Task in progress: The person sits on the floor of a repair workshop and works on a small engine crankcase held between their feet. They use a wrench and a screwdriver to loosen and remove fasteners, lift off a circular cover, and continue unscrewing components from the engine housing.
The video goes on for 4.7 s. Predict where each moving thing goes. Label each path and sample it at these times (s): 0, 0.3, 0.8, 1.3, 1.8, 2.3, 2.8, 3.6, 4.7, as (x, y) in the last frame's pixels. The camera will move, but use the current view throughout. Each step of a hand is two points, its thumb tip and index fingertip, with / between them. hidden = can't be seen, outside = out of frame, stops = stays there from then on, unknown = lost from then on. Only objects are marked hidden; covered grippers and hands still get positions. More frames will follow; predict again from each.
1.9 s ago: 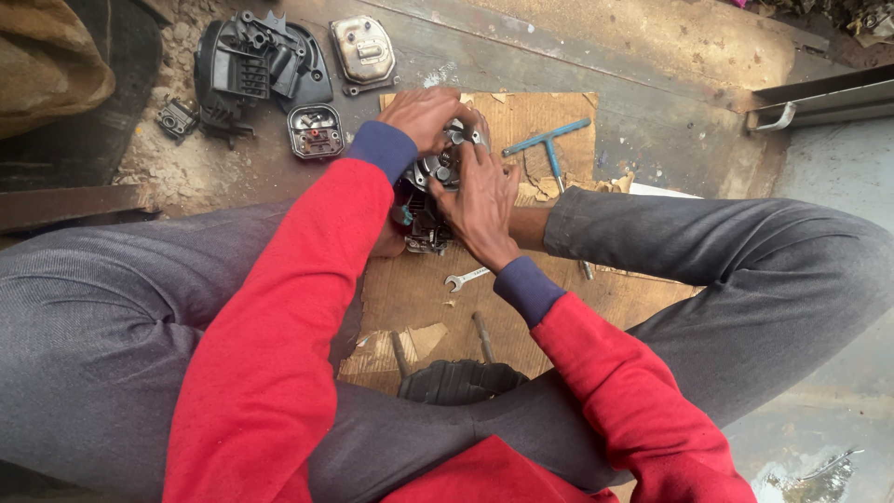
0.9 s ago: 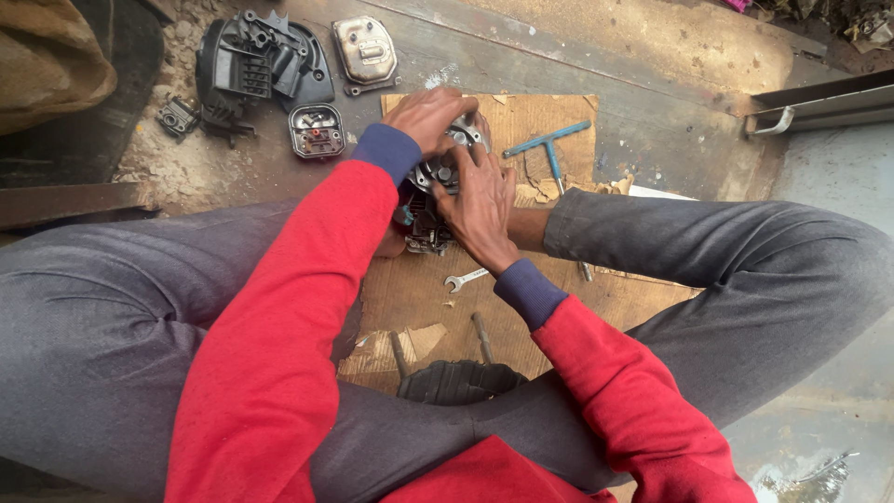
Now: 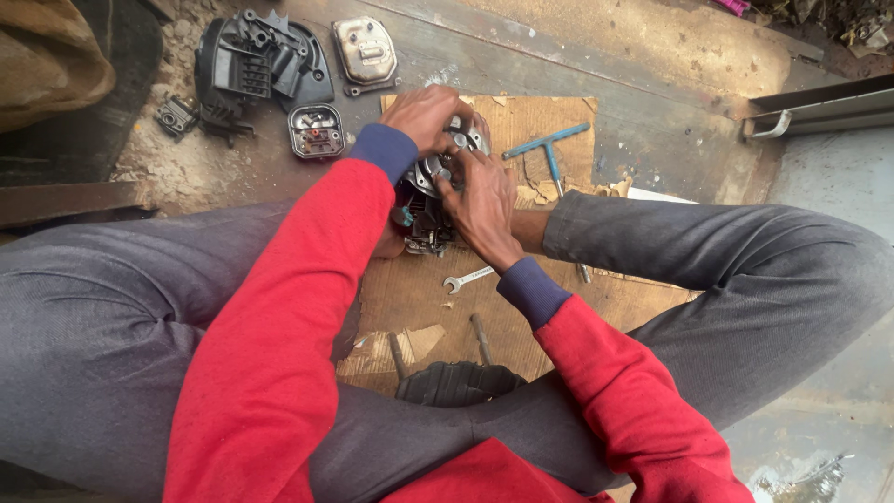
left hand: (454, 145)/(468, 121) (450, 150)/(470, 129) (451, 148)/(464, 125) (456, 150)/(471, 118) (458, 152)/(460, 127) (451, 154)/(465, 117) (441, 128)/(446, 118) (444, 156)/(436, 146) (440, 136)/(441, 107)
right hand: (441, 184)/(452, 163) (440, 186)/(457, 163) (440, 184)/(454, 165) (451, 171)/(468, 155) (481, 164)/(491, 152) (472, 172)/(483, 155) (471, 158)/(478, 146) (474, 150)/(475, 140) (468, 133)/(466, 111)

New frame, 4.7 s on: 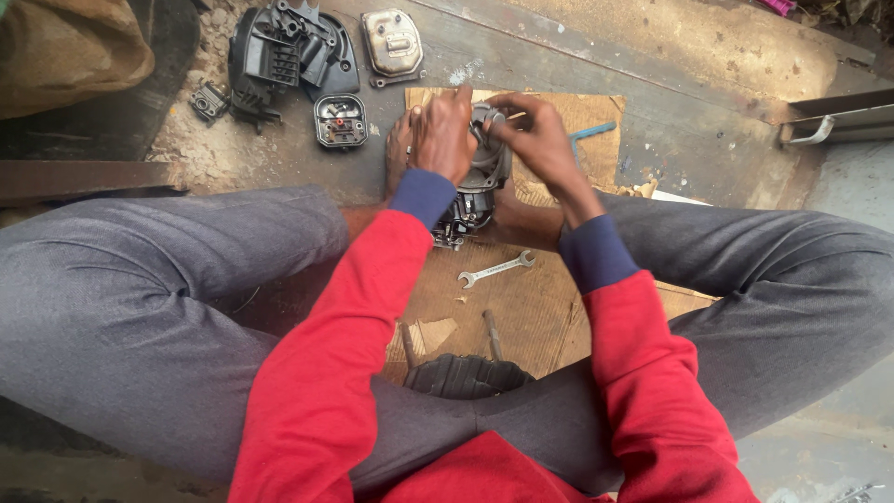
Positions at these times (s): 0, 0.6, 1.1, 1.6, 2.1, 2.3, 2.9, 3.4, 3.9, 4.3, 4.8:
round metal clutch with spring: (482, 142) (500, 103) (495, 98) (569, 58) (545, 87) stops
small engine crankcase: (472, 184) (472, 184) (472, 184) (469, 172) (471, 164) (472, 163) (467, 169) (460, 173) stops
left hand: (462, 129)/(464, 101) (488, 93)/(480, 95) (479, 99)/(466, 87) (463, 95)/(461, 88) (470, 111)/(461, 116) (460, 110)/(455, 115) (450, 101)/(446, 105) (417, 158)/(404, 155) (411, 214)/(417, 189) (415, 207)/(419, 185) (421, 207)/(410, 181)
right hand: (490, 128)/(489, 105) (520, 98)/(514, 87) (519, 97)/(515, 84) (580, 61)/(591, 43) (552, 87)/(562, 76) (552, 91)/(558, 80) (542, 104)/(537, 93) (525, 203)/(512, 170) (541, 207)/(531, 166) (544, 203)/(534, 164) (534, 212)/(520, 175)

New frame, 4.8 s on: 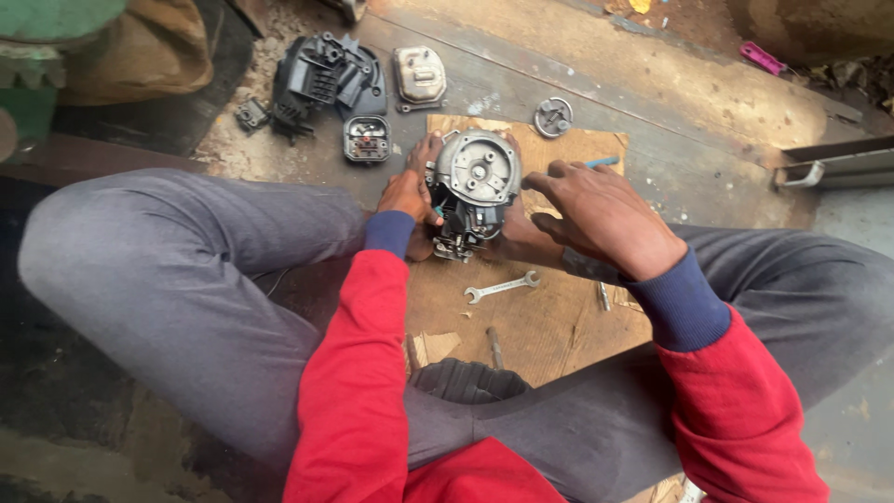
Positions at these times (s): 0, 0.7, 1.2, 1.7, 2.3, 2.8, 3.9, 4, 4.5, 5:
chrome ratchet wrench with socket: (212, 198) (212, 198) (212, 198) (212, 198) (212, 198) hidden hidden hidden hidden (499, 285)
left hand: (433, 224)/(425, 199) (349, 149)/(329, 138) (452, 175)/(441, 129) (448, 167)/(435, 134) (457, 184)/(442, 132) (448, 158)/(443, 128) (450, 169)/(440, 127) (451, 170)/(442, 128) (459, 206)/(436, 141) (496, 197)/(484, 184)
right hand: (540, 219)/(529, 186) (537, 240)/(527, 196) (534, 250)/(518, 207) (536, 265)/(523, 218) (535, 287)/(528, 250) (534, 278)/(524, 241) (546, 271)/(533, 228) (547, 270)/(533, 225) (528, 224)/(526, 189) (530, 234)/(508, 238)

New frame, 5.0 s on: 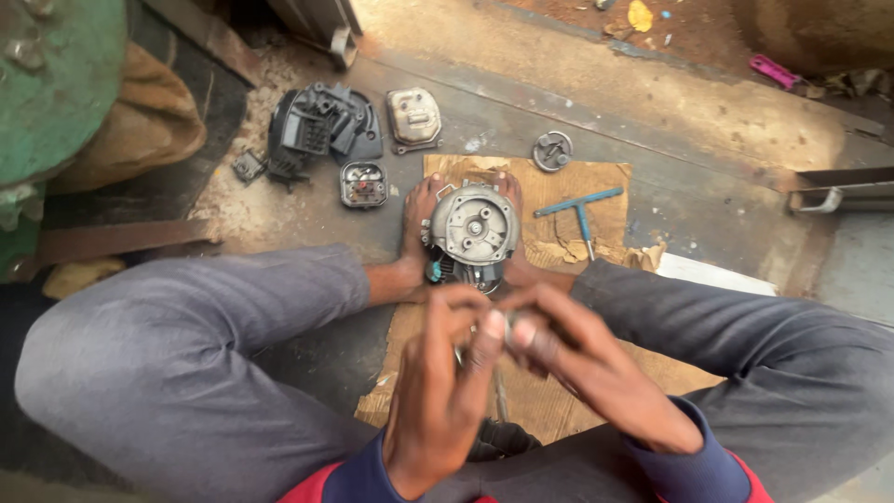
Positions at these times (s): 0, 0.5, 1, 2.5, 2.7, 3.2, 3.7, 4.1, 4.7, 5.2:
chrome ratchet wrench with socket: (500, 335) (544, 305) (559, 314) (511, 217) (498, 228) (501, 243) (499, 226) (515, 206) (538, 175) (537, 177)
left hand: (484, 287)/(474, 266) (497, 277)/(501, 237) (497, 284)/(496, 272) (493, 233)/(500, 209) (474, 239)/(486, 217) (468, 235)/(482, 203) (480, 260)/(477, 185) (480, 225)/(450, 187) (519, 255)/(450, 188) (496, 245)/(474, 209)
right hand: (520, 327)/(500, 322) (570, 301)/(554, 284) (580, 322)/(570, 299) (505, 218)/(505, 215) (494, 224)/(494, 219) (497, 229)/(499, 224) (490, 229)/(489, 217) (476, 225)/(491, 213) (494, 234)/(488, 217) (499, 230)/(490, 208)

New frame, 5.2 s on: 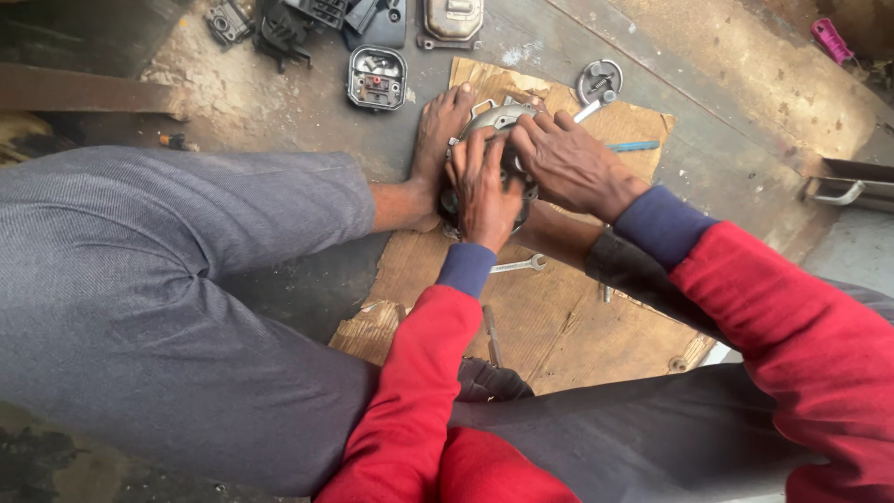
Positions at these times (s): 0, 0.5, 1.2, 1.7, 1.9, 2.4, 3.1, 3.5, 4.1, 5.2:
chrome ratchet wrench with socket: (584, 112) (519, 182) (520, 181) (523, 180) (540, 158) (534, 165) (539, 150) (536, 161) (535, 155) (527, 168)
left hand: (519, 182)/(506, 137) (512, 170)/(519, 144) stops
right hand: (530, 166)/(527, 138) (521, 216)/(515, 198) (520, 220)/(518, 219) (523, 228)/(518, 209) (565, 176)/(571, 172) (552, 191)/(555, 179) (570, 157)/(570, 141) (560, 182)/(560, 169) (556, 172)/(556, 154) (528, 197)/(540, 194)

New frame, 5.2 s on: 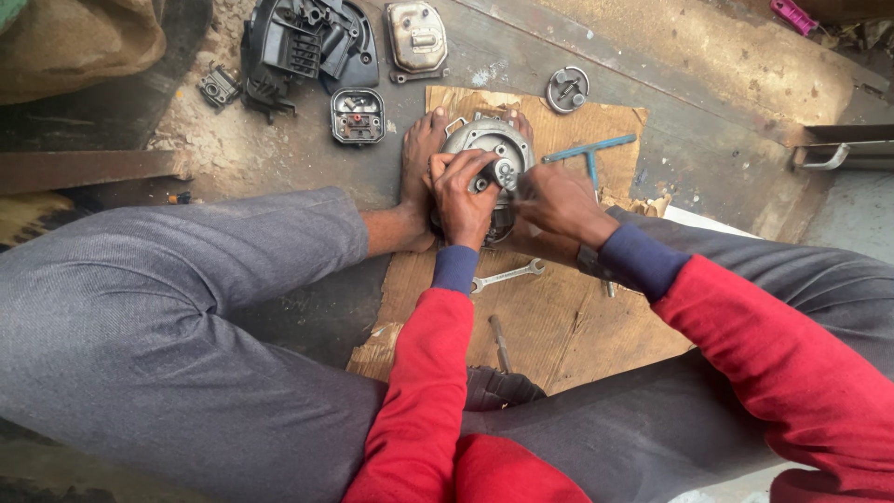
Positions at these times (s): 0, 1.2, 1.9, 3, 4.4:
chrome ratchet wrench with socket: (508, 177) (510, 172) (511, 155) (510, 158) (510, 170)
right hand: (514, 205)/(526, 200) (520, 198)/(529, 181) (535, 156)/(527, 130) (531, 155)/(517, 116) (514, 189)/(526, 173)

